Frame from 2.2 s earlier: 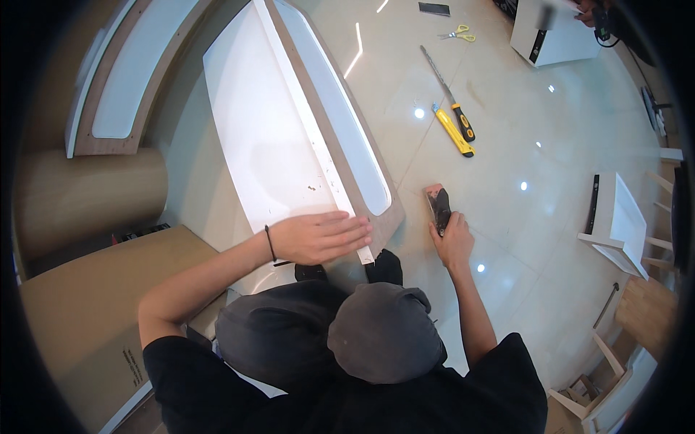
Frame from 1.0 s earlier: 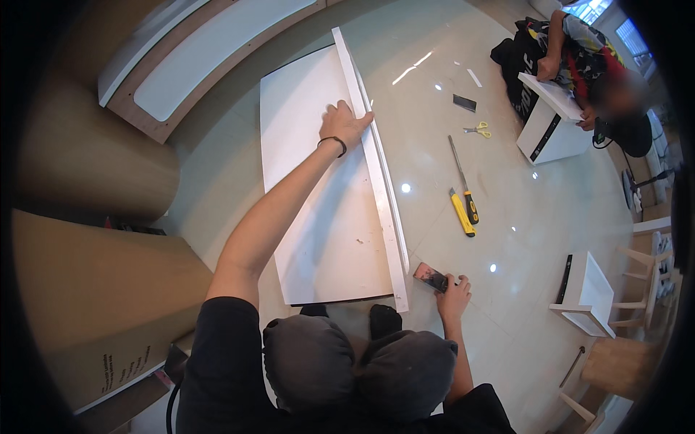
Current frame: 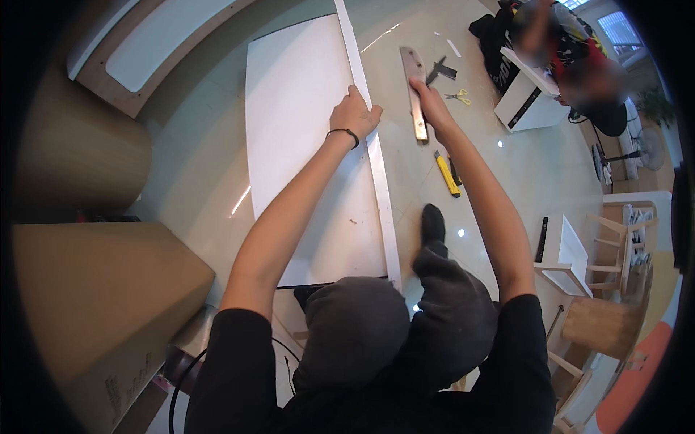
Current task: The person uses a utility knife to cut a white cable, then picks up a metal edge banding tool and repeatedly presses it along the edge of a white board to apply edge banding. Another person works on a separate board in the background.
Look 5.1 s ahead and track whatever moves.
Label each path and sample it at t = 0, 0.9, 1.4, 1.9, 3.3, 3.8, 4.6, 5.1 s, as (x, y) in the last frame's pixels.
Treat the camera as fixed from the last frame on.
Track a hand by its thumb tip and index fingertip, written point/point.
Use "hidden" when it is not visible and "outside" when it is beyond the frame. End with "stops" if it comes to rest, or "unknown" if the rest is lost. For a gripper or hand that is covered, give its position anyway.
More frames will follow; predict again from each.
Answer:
metal hand plane (edge tool): (415, 91) (346, 12) (364, 29) (367, 39) (372, 58) (412, 102) (405, 107) (383, 110)
left hand: (378, 108)/(352, 100) (342, 67)/(338, 48) (347, 65)/(343, 45) (345, 58)/(342, 40) (347, 59)/(342, 42) (422, 149)/(447, 113) (418, 58)/(393, 78) (346, 71)/(344, 54)
right hand: (410, 77)/(412, 96) (331, 2)/(359, 8) (344, 15)/(360, 16) (346, 22)/(373, 22) (354, 43)/(368, 49) (415, 79)/(397, 92) (419, 119)/(407, 88) (387, 113)/(382, 101)

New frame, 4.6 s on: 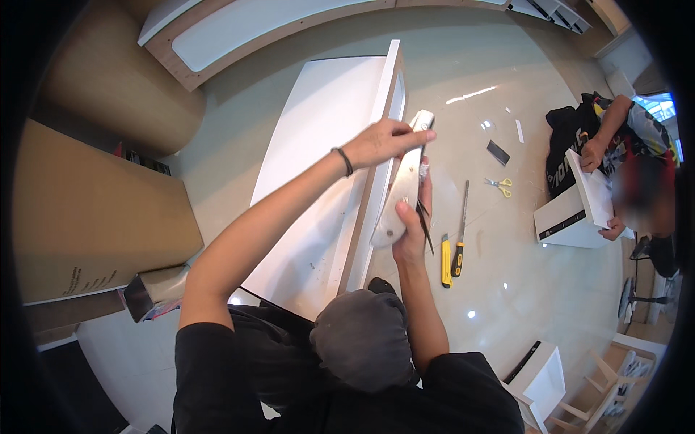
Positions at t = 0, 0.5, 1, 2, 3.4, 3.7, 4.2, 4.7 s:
metal hand plane (edge tool): (403, 184) (396, 176) (407, 125) (410, 77) (409, 84) (413, 116) (411, 117) (413, 103)
left hand: (432, 136)/(412, 147) (376, 123)/(381, 105) (378, 119)/(384, 103) (387, 83)/(389, 75) (386, 86)/(390, 70) stops
right hand: (401, 204)/(421, 163) (394, 182)/(403, 165) (411, 124)/(408, 119) (416, 69)/(410, 73) (415, 79)/(409, 81) (420, 114)/(412, 108) (417, 110)/(409, 110) (415, 99)/(413, 95)

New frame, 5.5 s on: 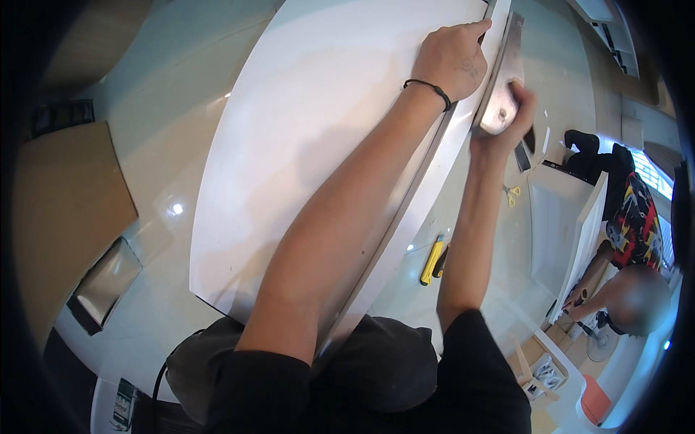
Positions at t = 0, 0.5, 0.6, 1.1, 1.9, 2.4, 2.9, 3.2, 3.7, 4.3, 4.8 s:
metal hand plane (edge tool): (504, 81) (487, 122) (497, 100) (485, 122) (504, 69) (511, 57) (517, 56) (523, 18) (520, 29) (515, 53) (512, 52)
left hand: (471, 48)/(484, 28) (473, 45)/(485, 27) (472, 44)/(484, 24) (476, 38)/(483, 23) (471, 46)/(484, 27) (475, 45)/(485, 26) (482, 43)/(487, 27) stops
right hand: (519, 84)/(503, 74) (500, 129)/(490, 101) (511, 107)/(497, 86) (495, 129)/(490, 101) (525, 69)/(505, 60) (527, 57)/(512, 49) (529, 57)/(514, 44) (537, 13)/(522, 8) (537, 29)/(520, 22) (531, 56)/(513, 47) (528, 51)/(512, 42)

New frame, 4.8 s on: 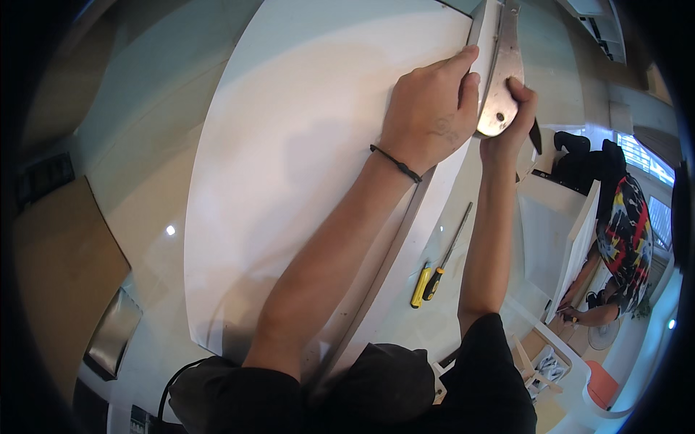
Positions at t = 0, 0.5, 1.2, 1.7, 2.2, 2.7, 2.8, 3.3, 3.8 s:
metal hand plane (edge tool): (501, 74) (508, 46) (512, 53) (512, 38) (510, 69) (517, 66) (518, 50) (515, 38) (504, 93)
right hand: (519, 73)/(500, 62) (530, 39)/(513, 31) (529, 55)/(510, 46) (529, 31)/(511, 28) (528, 70)/(510, 57) (535, 69)/(514, 56) (537, 48)/(518, 38) (532, 31)/(514, 27) (521, 100)/(497, 88)

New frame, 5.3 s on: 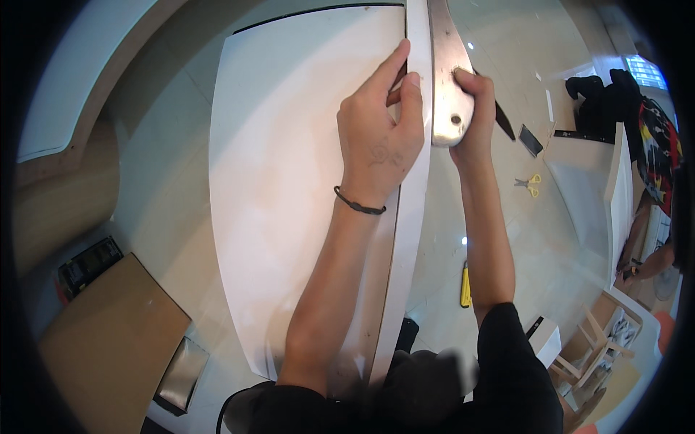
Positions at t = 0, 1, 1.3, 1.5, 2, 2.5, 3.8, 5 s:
metal hand plane (edge tool): (450, 76) (466, 130) (454, 141) (451, 143) (450, 144) (435, 16) (451, 89) (454, 74)
left hand: (412, 79)/(401, 47) (400, 72)/(389, 47) (411, 5)/outside outside (383, 12)/outside (393, 9)/outside (415, 14)/outside (417, 11)/outside
right hand: (465, 60)/(442, 57) (458, 143)/(477, 115) (442, 155)/(460, 122) (448, 172)/(449, 130) (460, 144)/(463, 121) outside (450, 31)/(428, 33) (456, 22)/(432, 33)

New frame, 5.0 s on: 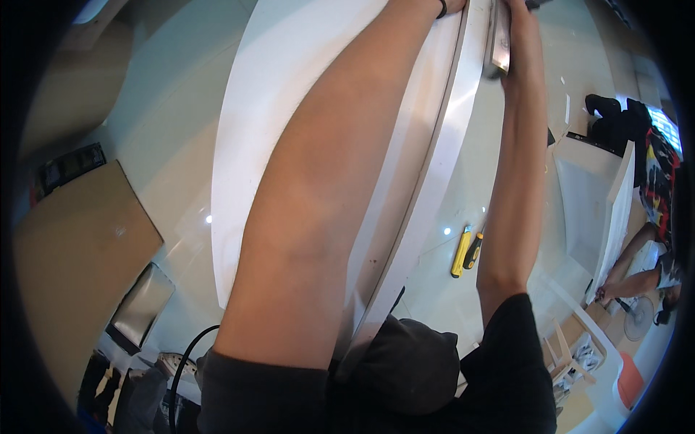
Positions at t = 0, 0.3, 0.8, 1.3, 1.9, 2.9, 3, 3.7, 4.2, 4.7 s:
metal hand plane (edge tool): (498, 35) (515, 14) (500, 52) (499, 10) (502, 42) (502, 35) (507, 18) (506, 36) (495, 80) (481, 131)
left hand: outside outside outside outside outside (478, 16)/outside (478, 17)/outside (472, 13)/outside (471, 14)/outside (464, 17)/outside
right hand: outside outside (503, 19)/(488, 12) outside (501, 8)/(481, 14) (508, 0)/(484, 4) outside outside (506, 33)/(483, 33) (497, 96)/(473, 95)

